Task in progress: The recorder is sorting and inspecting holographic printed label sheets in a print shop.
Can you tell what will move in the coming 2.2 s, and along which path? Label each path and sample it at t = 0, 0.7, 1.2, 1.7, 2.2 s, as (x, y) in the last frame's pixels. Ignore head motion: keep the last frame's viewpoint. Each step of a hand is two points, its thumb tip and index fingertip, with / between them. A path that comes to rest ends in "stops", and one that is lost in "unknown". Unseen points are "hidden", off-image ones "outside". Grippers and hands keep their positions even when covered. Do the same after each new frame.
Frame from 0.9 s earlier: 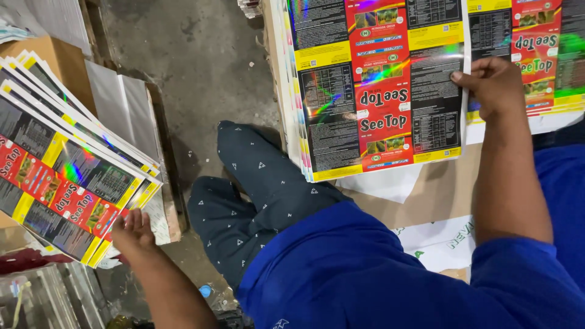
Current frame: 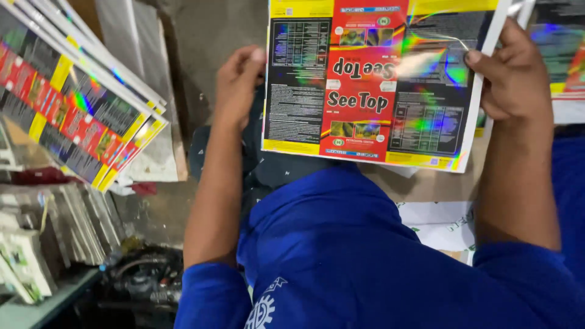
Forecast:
holographic SeeTop label sheet: (367, 64) (328, 71) (270, 45) (239, 23) (229, 6)
left hand: (258, 57)/(259, 52) (207, 73)/(204, 56) (254, 135)/(248, 117) (237, 129)/(232, 112) (238, 133)/(232, 116)
right hand: (466, 56)/(471, 21) (442, 37)/(456, 4) (378, 12)/outside (351, 19)/outside (342, 25)/outside

